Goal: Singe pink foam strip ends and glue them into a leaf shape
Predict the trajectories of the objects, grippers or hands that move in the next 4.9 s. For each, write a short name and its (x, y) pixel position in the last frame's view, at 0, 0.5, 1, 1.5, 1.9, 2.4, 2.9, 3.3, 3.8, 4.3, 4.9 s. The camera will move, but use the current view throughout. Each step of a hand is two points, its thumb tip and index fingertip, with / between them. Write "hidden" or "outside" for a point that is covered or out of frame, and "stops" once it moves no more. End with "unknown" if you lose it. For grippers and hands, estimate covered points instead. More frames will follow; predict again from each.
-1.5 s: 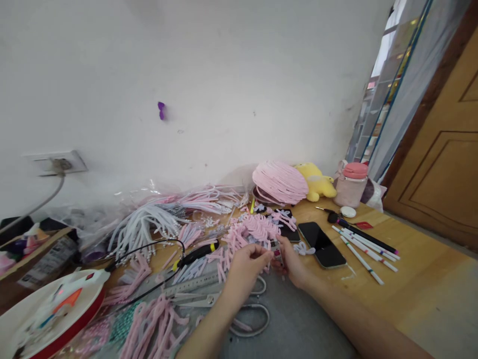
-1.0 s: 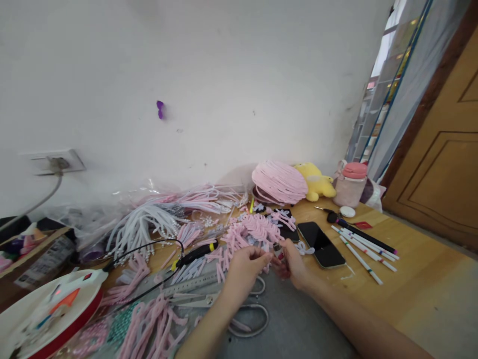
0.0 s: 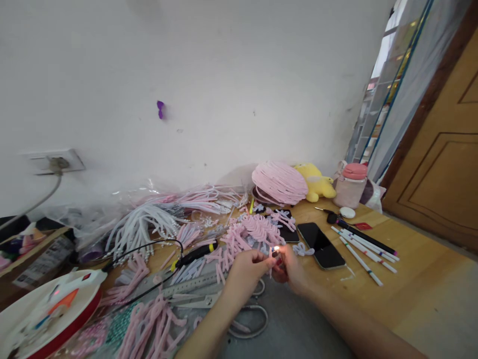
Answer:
white lighter with pink print: (278, 260) (279, 252) (278, 254) (276, 255) (272, 254) (272, 253) (270, 254) (261, 256) (241, 279) (239, 286) (237, 287)
left hand: (273, 258)/(267, 270) (274, 257)/(268, 271) (277, 252)/(279, 270) (276, 251)/(272, 265) (235, 267)/(228, 283) outside outside outside (242, 299)/(243, 308) (239, 303)/(236, 317) (239, 297)/(233, 316)
right hand: (273, 244)/(280, 268) (284, 231)/(277, 257) (276, 235)/(269, 259) (272, 238)/(268, 262) (270, 238)/(267, 258) (268, 238)/(266, 257) (267, 242)/(264, 257) (256, 259)/(253, 257) (240, 281)/(227, 285) (237, 278)/(230, 294) (235, 279)/(240, 298)

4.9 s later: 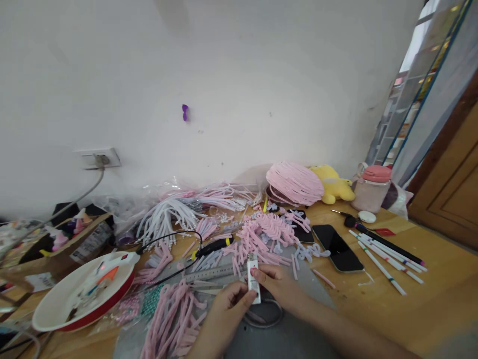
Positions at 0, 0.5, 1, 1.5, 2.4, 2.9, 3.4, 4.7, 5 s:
white lighter with pink print: (254, 279) (274, 258) (273, 253) (271, 255) (269, 253) (267, 260) (265, 262) (244, 257) (242, 255)
short pink fuzzy strip: hidden hidden hidden (246, 232) (250, 260) (246, 262) (249, 270) (233, 252) (231, 247)
left hand: (256, 289)/(250, 306) (249, 274)/(252, 282) (248, 245)/(246, 248) (245, 240)/(247, 246) (252, 263)/(251, 275) (250, 261)/(247, 277) (245, 259)/(244, 281) (237, 258)/(242, 260) (235, 258)/(240, 257)
right hand: (253, 272)/(256, 291) (271, 248)/(269, 261) (267, 258)/(267, 257) (267, 258)/(265, 258) (276, 246)/(263, 255) (275, 248)/(263, 265) (271, 251)/(262, 267) (318, 239)/(331, 225) (320, 237)/(335, 224)

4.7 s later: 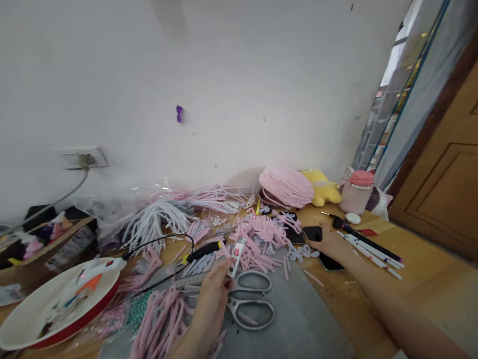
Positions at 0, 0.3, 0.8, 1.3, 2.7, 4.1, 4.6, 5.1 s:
white lighter with pink print: (237, 257) (235, 255) (233, 254) (231, 253) (228, 251) stops
short pink fuzzy strip: (226, 252) (223, 247) (221, 247) (219, 246) (215, 243) stops
left hand: (230, 259)/(234, 260) (228, 258)/(233, 257) (226, 256)/(229, 258) (224, 255)/(227, 255) (219, 253)/(224, 254) stops
right hand: (308, 238)/(320, 225) (310, 236)/(324, 224) (340, 255)/(333, 249) (331, 237)/(322, 240) (339, 238)/(329, 246) (349, 250)/(343, 264) (345, 249)/(333, 250) (346, 240)/(333, 243)

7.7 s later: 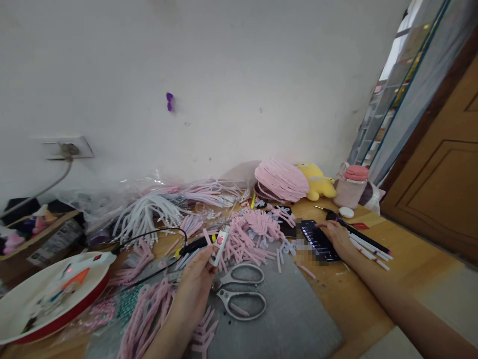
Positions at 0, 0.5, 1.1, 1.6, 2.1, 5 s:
white lighter with pink print: (220, 246) (220, 247) (220, 246) (221, 246) (221, 246) (212, 258)
short pink fuzzy strip: (207, 237) (208, 238) (208, 237) (208, 237) (208, 238) (197, 256)
left hand: (212, 247)/(215, 249) (212, 247)/(214, 249) (213, 247)/(215, 249) (213, 247)/(215, 248) (213, 247)/(216, 249) (203, 269)/(207, 275)
right hand: (328, 225)/(315, 227) (328, 225)/(314, 228) (328, 225)/(315, 227) (329, 226)/(316, 228) (325, 227)/(322, 230) (229, 279)/(224, 286)

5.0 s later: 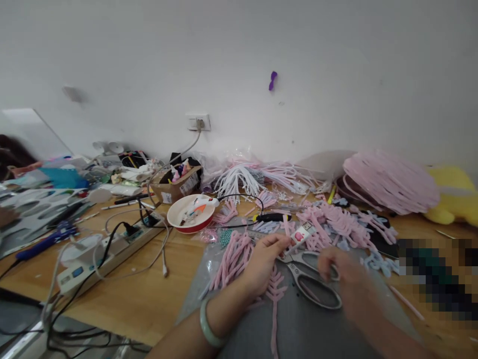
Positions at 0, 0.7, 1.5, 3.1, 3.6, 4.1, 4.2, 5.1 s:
white lighter with pink print: (300, 235) (321, 242) (314, 257) (368, 261) outside outside outside (369, 265)
short pink fuzzy strip: (286, 227) (300, 243) (301, 249) (304, 253) stops
left hand: (291, 241)/(292, 248) (299, 252)/(298, 263) (299, 259)/(300, 269) (304, 260)/(300, 274) stops
right hand: (316, 262)/(305, 265) (317, 242)/(315, 243) (314, 238)/(308, 262) (356, 252)/(351, 261) (464, 301)/(464, 313) (473, 301)/(462, 308) (472, 300)/(462, 309) unknown

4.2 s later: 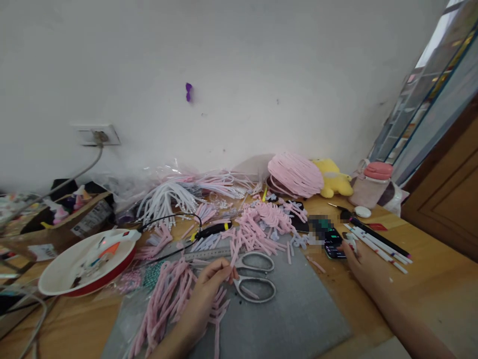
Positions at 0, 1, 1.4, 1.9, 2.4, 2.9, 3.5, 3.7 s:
white lighter with pink print: (352, 242) (287, 246) (251, 247) (250, 261) stops

